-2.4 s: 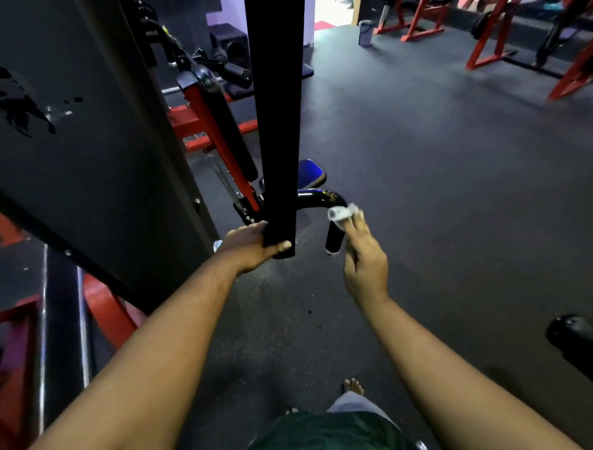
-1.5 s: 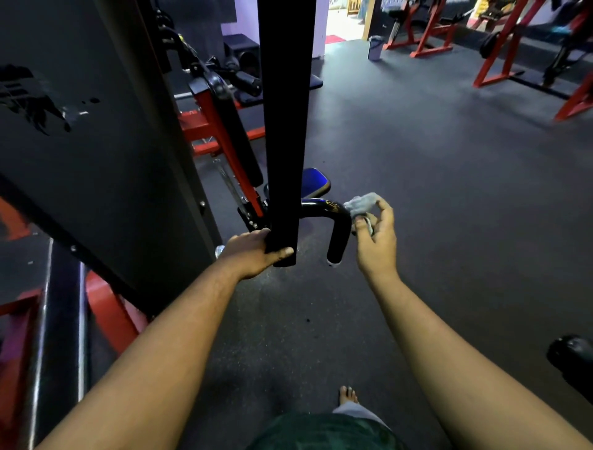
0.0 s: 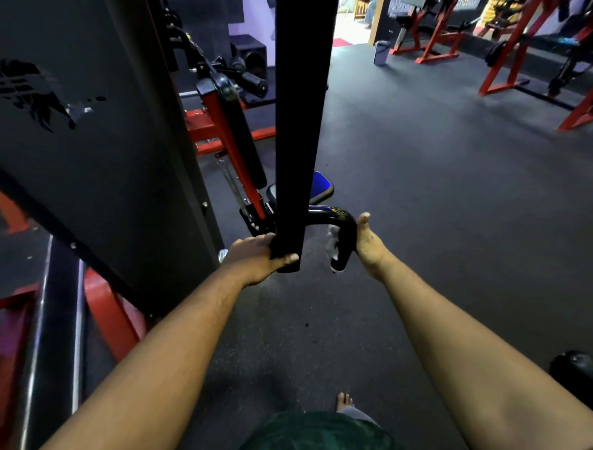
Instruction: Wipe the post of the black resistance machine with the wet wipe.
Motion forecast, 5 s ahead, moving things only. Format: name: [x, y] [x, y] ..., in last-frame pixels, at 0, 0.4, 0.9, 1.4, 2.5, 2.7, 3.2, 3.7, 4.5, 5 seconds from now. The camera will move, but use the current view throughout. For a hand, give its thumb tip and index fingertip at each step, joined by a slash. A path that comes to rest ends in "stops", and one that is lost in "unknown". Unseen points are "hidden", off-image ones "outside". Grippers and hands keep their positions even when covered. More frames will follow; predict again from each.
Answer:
white wet wipe: [332, 241] [332, 236] [338, 200] [341, 243] [327, 246] [337, 275] [349, 234] [351, 215] [330, 234] [333, 227]
right hand: [362, 210]/[329, 240] [374, 202]/[332, 225] [351, 206]/[346, 201] [357, 249]/[352, 242] [345, 245]/[334, 239] [347, 281]/[336, 274] [352, 240]/[352, 223] [352, 218]/[345, 200] [358, 210]/[328, 227] [355, 221]/[342, 219]

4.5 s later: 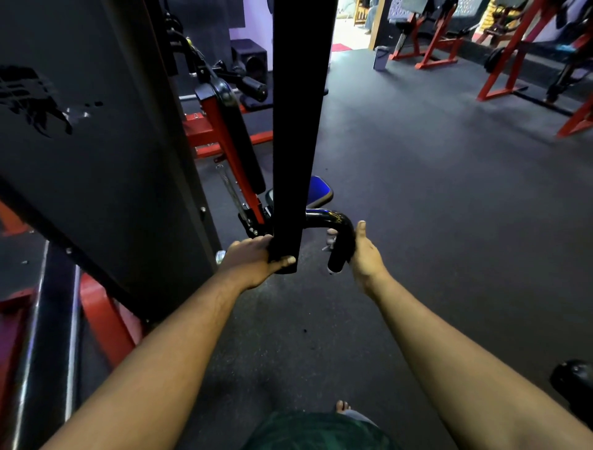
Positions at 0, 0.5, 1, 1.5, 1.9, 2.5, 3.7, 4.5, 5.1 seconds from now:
white wet wipe: [329, 243] [332, 235] [344, 242] [342, 212] [356, 236] [348, 216] [404, 219] [382, 147] [363, 110]
black machine arm post with curved handle: [296, 139] [293, 143] [264, 140] [238, 149] [250, 141] [258, 143] [223, 232] hidden hidden
left hand: [293, 257]/[278, 241] [292, 255]/[278, 238] [290, 255]/[270, 242] [290, 253]/[260, 229] [291, 253]/[261, 234] [291, 257]/[260, 229] [391, 242]/[366, 231] [377, 149]/[376, 151] [351, 101]/[353, 102]
right hand: [358, 218]/[327, 236] [354, 230]/[341, 228] [357, 178]/[319, 232] [346, 210]/[332, 214] [358, 240]/[354, 240] [359, 234]/[353, 225] [403, 223]/[399, 222] [387, 143]/[387, 148] [366, 105]/[360, 105]

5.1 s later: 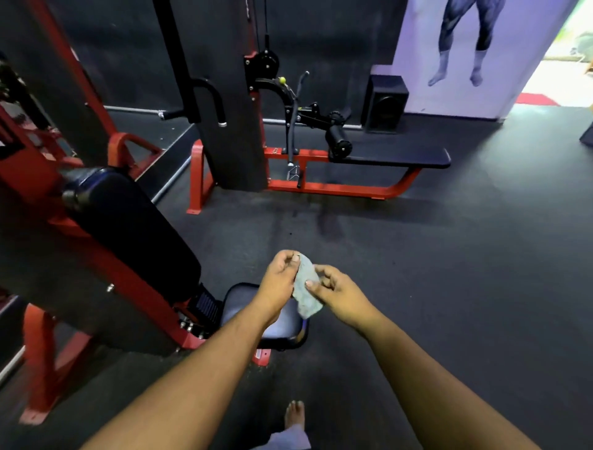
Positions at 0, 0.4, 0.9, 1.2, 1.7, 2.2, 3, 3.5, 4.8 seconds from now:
white wet wipe: [306, 285] [312, 219] [320, 176] [317, 155] [279, 131] [237, 99] hidden hidden hidden
left hand: [295, 258]/[301, 260] [306, 218]/[306, 222] [314, 174]/[311, 164] [315, 154]/[312, 154] [267, 128]/[260, 132] [213, 111]/[203, 111] [194, 120]/[187, 114] [189, 106]/[182, 114] [190, 105]/[182, 113]
right hand: [308, 282]/[308, 272] [319, 215]/[318, 218] [323, 173]/[322, 161] [321, 154]/[319, 151] [279, 122]/[280, 124] [238, 96]/[236, 94] [189, 68]/[197, 82] [194, 74]/[200, 84] [213, 79]/[212, 96]

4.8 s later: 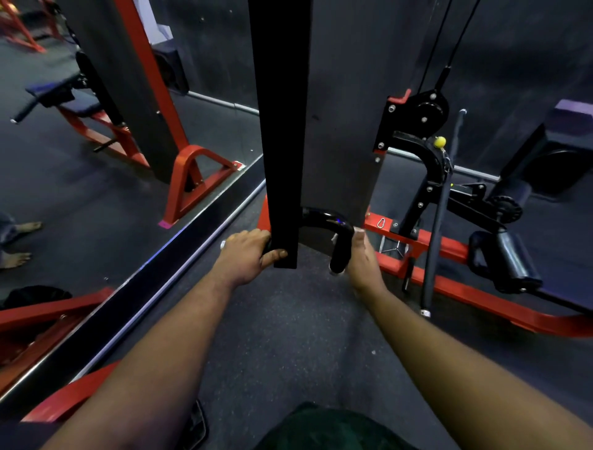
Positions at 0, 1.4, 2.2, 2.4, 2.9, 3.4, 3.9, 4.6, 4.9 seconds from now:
white wet wipe: hidden hidden hidden [310, 217] [325, 220] [317, 219] [329, 223] [343, 229] [348, 261]
right hand: [354, 226]/[335, 233] [361, 196]/[324, 230] [306, 222]/[301, 207] [320, 235]/[314, 208] [324, 255]/[305, 245] [327, 233]/[316, 212] [354, 224]/[341, 215] [348, 247]/[348, 222] [341, 267]/[353, 244]

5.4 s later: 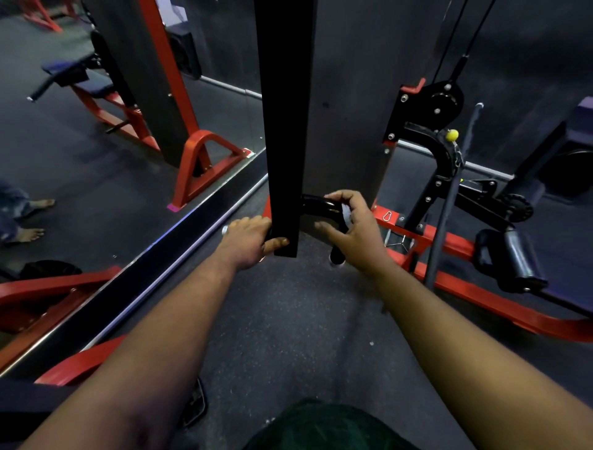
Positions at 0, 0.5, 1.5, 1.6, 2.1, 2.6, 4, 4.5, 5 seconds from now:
white wet wipe: [347, 214] [340, 231] [330, 258] [333, 257] [357, 217] [340, 239] [341, 246] [332, 242] [335, 240]
black machine arm post with curved handle: [285, 129] [286, 130] [288, 133] [288, 133] [289, 132] [292, 130] [298, 134] stops
right hand: [319, 225]/[330, 199] [338, 207]/[335, 214] [321, 277]/[331, 257] [329, 280]/[335, 257] [364, 235]/[360, 225] [348, 258]/[333, 251] [367, 187]/[334, 238] [372, 197]/[327, 229] [362, 224]/[335, 237]

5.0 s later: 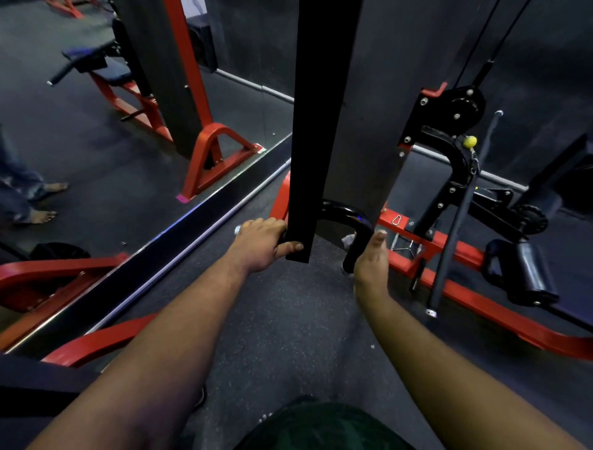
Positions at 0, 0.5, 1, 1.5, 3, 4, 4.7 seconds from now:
white wet wipe: [349, 240] [368, 217] [360, 205] [358, 214] [379, 240] hidden [386, 235]
black machine arm post with curved handle: [316, 132] [315, 132] [318, 127] [318, 125] [319, 131] [328, 137] [268, 139]
left hand: [299, 245]/[280, 235] [299, 242]/[281, 232] [302, 243]/[282, 232] [299, 245]/[281, 234] [298, 247]/[280, 237] [297, 246]/[277, 240] [297, 244]/[268, 223]
right hand: [378, 226]/[348, 237] [354, 218]/[356, 210] [361, 228]/[359, 206] [356, 220]/[355, 209] [381, 237]/[367, 239] [364, 256]/[352, 242] [391, 228]/[391, 221]

